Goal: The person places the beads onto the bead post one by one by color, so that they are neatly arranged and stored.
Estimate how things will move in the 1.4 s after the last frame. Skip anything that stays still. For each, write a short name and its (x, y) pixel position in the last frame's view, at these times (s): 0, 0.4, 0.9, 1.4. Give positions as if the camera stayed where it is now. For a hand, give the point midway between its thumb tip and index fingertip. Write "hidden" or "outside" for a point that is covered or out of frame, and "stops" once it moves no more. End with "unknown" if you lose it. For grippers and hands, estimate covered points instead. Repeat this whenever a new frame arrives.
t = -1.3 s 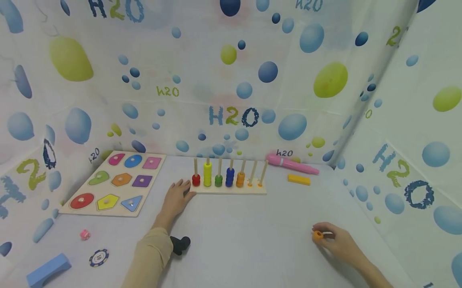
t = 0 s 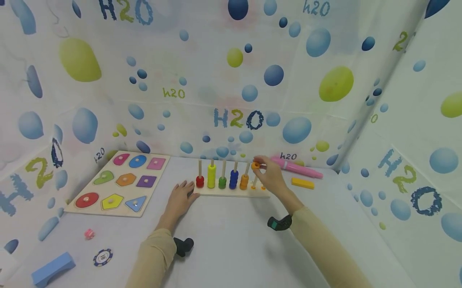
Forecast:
orange wooden bead: (256, 166) (249, 161) (246, 174) (246, 174)
right hand: (248, 164) (242, 158) (244, 161) (256, 177)

